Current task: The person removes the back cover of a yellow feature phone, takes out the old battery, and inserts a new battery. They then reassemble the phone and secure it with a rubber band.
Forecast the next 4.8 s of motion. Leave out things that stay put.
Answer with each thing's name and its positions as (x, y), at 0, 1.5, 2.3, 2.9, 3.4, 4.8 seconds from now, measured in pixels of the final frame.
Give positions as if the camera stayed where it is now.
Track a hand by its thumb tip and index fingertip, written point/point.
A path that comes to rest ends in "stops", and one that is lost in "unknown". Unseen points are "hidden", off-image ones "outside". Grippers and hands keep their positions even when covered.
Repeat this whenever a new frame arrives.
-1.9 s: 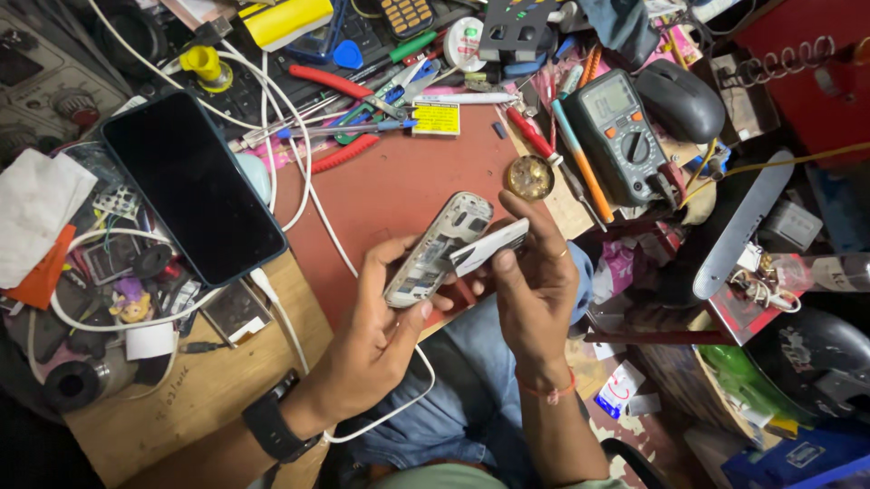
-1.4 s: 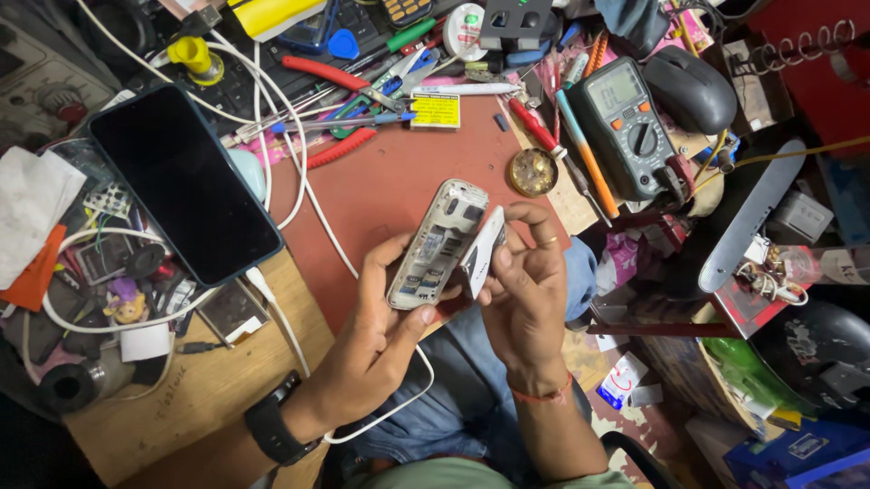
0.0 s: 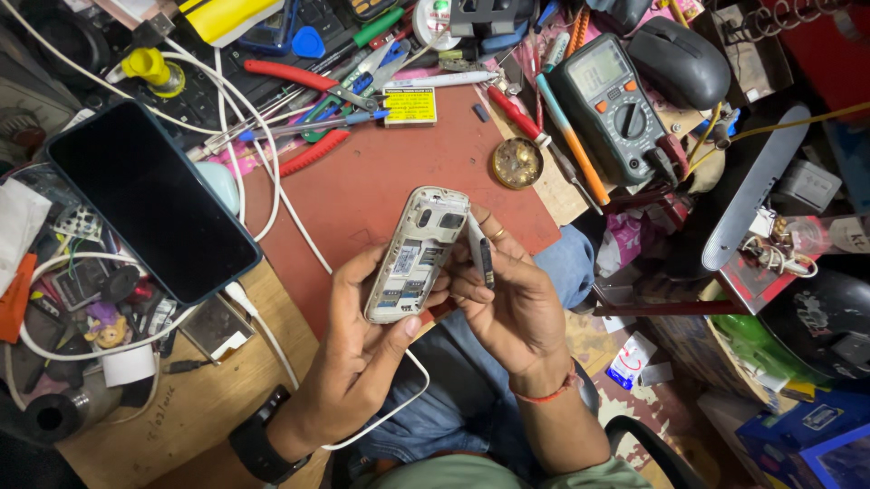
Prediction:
feature phone with open back: (417, 254) (397, 245) (392, 242) (364, 238) (391, 239) (380, 237)
black and white Lava battery: (480, 250) (485, 253) (456, 269) (427, 283) (430, 295) (421, 272)
left hand: (413, 320)/(399, 247) (401, 310)/(379, 238) (396, 305)/(372, 238) (385, 293)/(345, 233) (393, 281)/(384, 236) (400, 299)/(393, 236)
right hand: (491, 251)/(460, 203) (485, 277)/(499, 242) (474, 287)/(482, 270) (433, 295)/(458, 257) (407, 324)/(446, 272) (484, 257)/(417, 244)

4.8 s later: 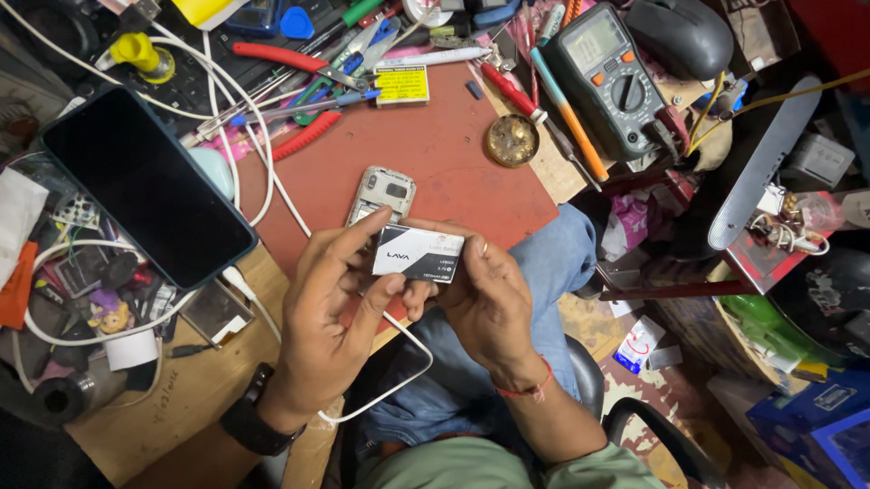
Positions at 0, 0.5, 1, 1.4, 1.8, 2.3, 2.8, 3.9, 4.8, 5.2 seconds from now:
black and white Lava battery: (417, 254) (417, 255) (408, 278) (420, 287) stops
left hand: (397, 281)/(388, 217) (389, 281)/(381, 213) (398, 305)/(392, 272) (411, 320)/(412, 297) (411, 321)/(415, 302) (408, 316)/(412, 296) stops
right hand: (481, 237)/(414, 227) (472, 242)/(419, 231) (443, 267)/(420, 252) (429, 280)/(415, 258) (422, 285)/(414, 259) (423, 280)/(416, 259) stops

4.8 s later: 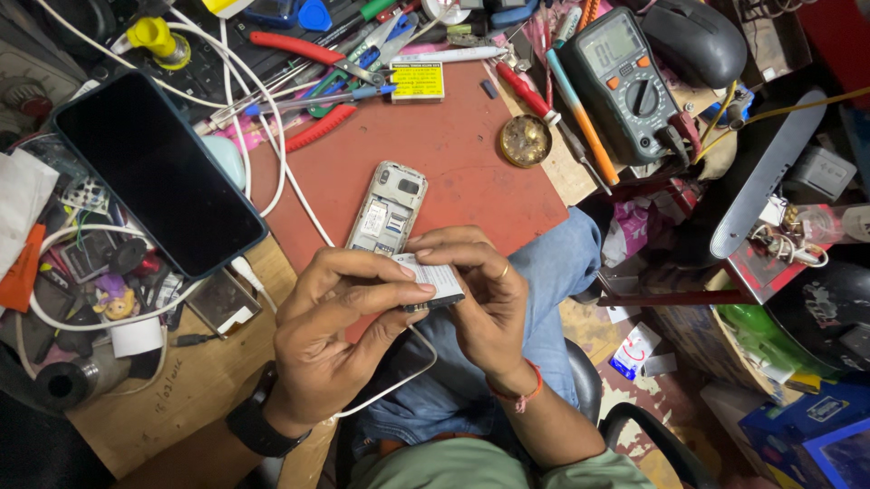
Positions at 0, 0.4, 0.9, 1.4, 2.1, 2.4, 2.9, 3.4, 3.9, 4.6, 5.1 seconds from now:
black and white Lava battery: (428, 280) (428, 279) (427, 278) (428, 278) (430, 280) (429, 281) (418, 281) (421, 289) (419, 284) (418, 254) (415, 251)
left hand: (419, 315)/(421, 291) (419, 313)/(421, 290) (416, 310)/(421, 289) (420, 312)/(423, 289) (421, 311)/(423, 287) (414, 303)/(416, 282) (400, 296)/(393, 287) (408, 309)/(392, 300) (400, 298)/(375, 290) (370, 261)/(367, 230) (372, 266)/(372, 226)
right hand: (435, 278)/(426, 260) (437, 280)/(428, 262) (431, 293)/(424, 255) (431, 301)/(427, 257) (433, 299)/(426, 259) (430, 290)/(423, 266) (433, 292)/(423, 278) (430, 293)/(420, 276) (434, 293)/(427, 277) (441, 284)/(443, 234) (458, 265)/(438, 226)

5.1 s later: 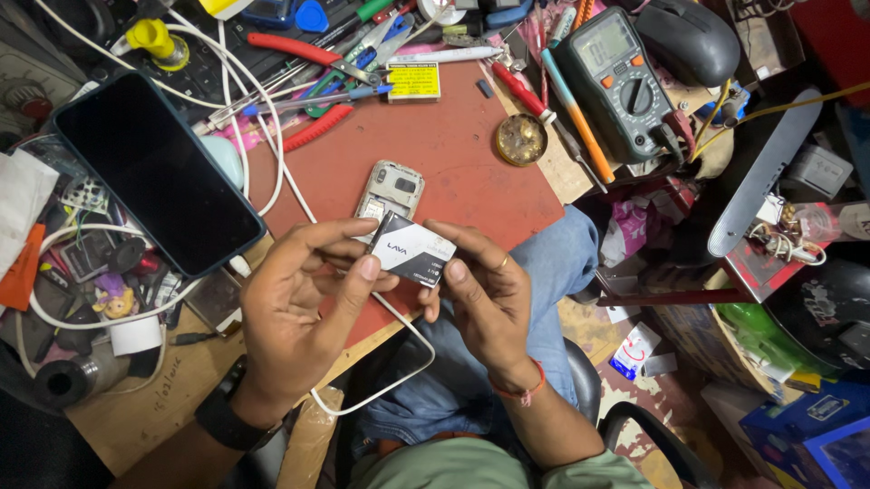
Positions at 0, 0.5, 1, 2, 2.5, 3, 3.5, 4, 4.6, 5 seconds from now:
black and white Lava battery: (412, 250) (411, 261) (421, 277) (431, 260) (441, 270) (442, 286) (438, 299) (426, 292) (418, 282) (411, 291)
left hand: (369, 264)/(369, 224) (390, 287)/(382, 247) (408, 307)/(406, 278) (404, 295)/(410, 287) (412, 300)/(401, 306) (402, 286)/(399, 285) (424, 306)/(430, 278) (422, 306)/(413, 282) (415, 291)/(417, 245) (391, 268)/(398, 242)
right hand: (455, 264)/(436, 225) (443, 271)/(429, 238) (433, 278)/(419, 247) (445, 272)/(458, 227) (454, 279)/(467, 235) (456, 304)/(483, 254) (442, 312)/(490, 272) (449, 284)/(465, 240) (432, 294)/(433, 254) (422, 299)/(428, 257)

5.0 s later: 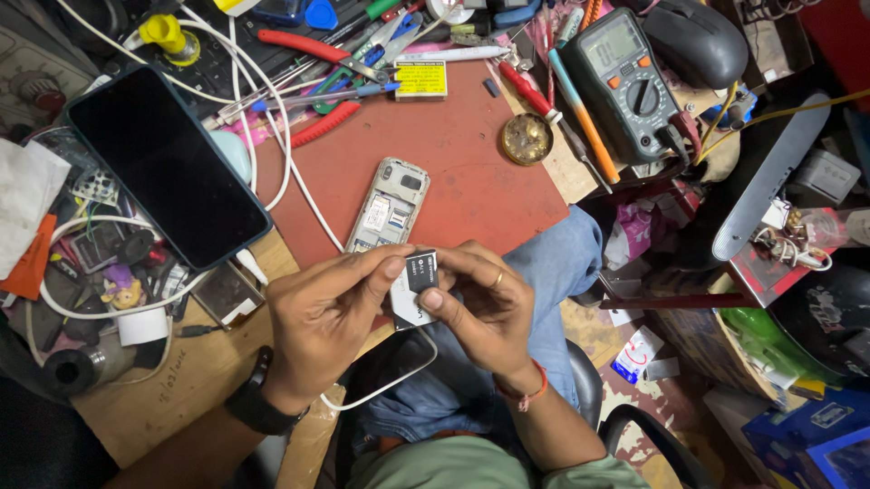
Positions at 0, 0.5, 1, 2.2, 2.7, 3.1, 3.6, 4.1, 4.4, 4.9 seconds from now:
black and white Lava battery: (415, 288) (426, 275) (416, 283) (418, 291) (497, 215) (511, 219) (509, 225) (446, 276) (423, 302) (450, 284)
left hand: (395, 263)/(403, 239) (407, 282)/(423, 242) (395, 270)/(411, 244) (338, 239)/(354, 244) (262, 225)/(303, 248) (443, 349)/(398, 353) (400, 307)/(396, 283) (422, 293)/(422, 242) (407, 283)/(411, 259) (406, 293)/(396, 256)
right hand: (425, 296)/(432, 254) (436, 284)/(448, 250) (426, 294)/(438, 258) (429, 300)/(439, 266) (503, 221)/(524, 177) (520, 226)/(538, 185) (520, 236)/(534, 188) (454, 287)/(468, 238) (433, 312)/(441, 262) (465, 277)/(450, 254)

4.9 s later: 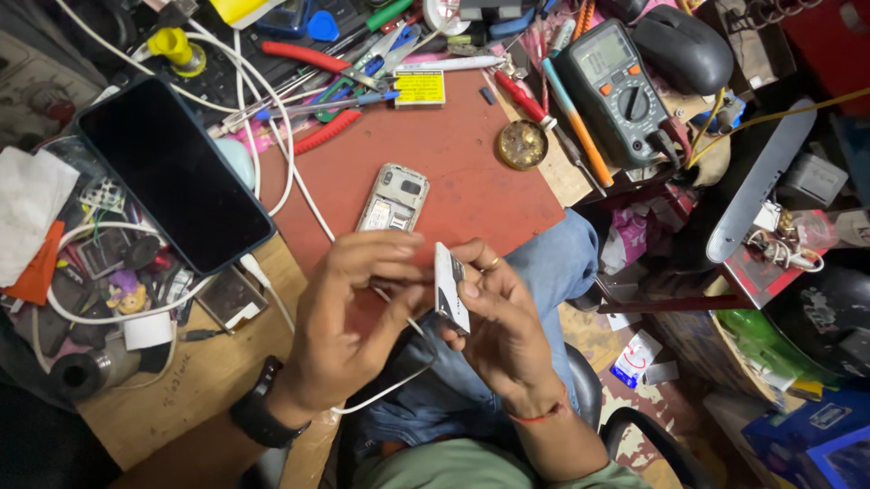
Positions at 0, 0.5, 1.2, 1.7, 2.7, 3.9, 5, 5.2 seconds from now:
feature phone with open back: (389, 217) (389, 217) (389, 217) (389, 217) (387, 225) (392, 239) stops
black and white Lava battery: (450, 287) (436, 291) (435, 292) (440, 279) (497, 249) (487, 207) stops
left hand: (408, 295)/(398, 259) (431, 318)/(434, 291) (431, 315)/(434, 291) (416, 309)/(423, 291) (404, 264)/(366, 190) (392, 276)/(358, 201) (396, 267)/(357, 195) (399, 269)/(358, 193)
right hand: (464, 280)/(450, 257) (451, 285)/(427, 272) (453, 281)/(427, 270) (458, 284)/(450, 252) (495, 258)/(529, 230) (648, 117)/(636, 98) (659, 77)/(670, 74) (563, 179)/(575, 160)

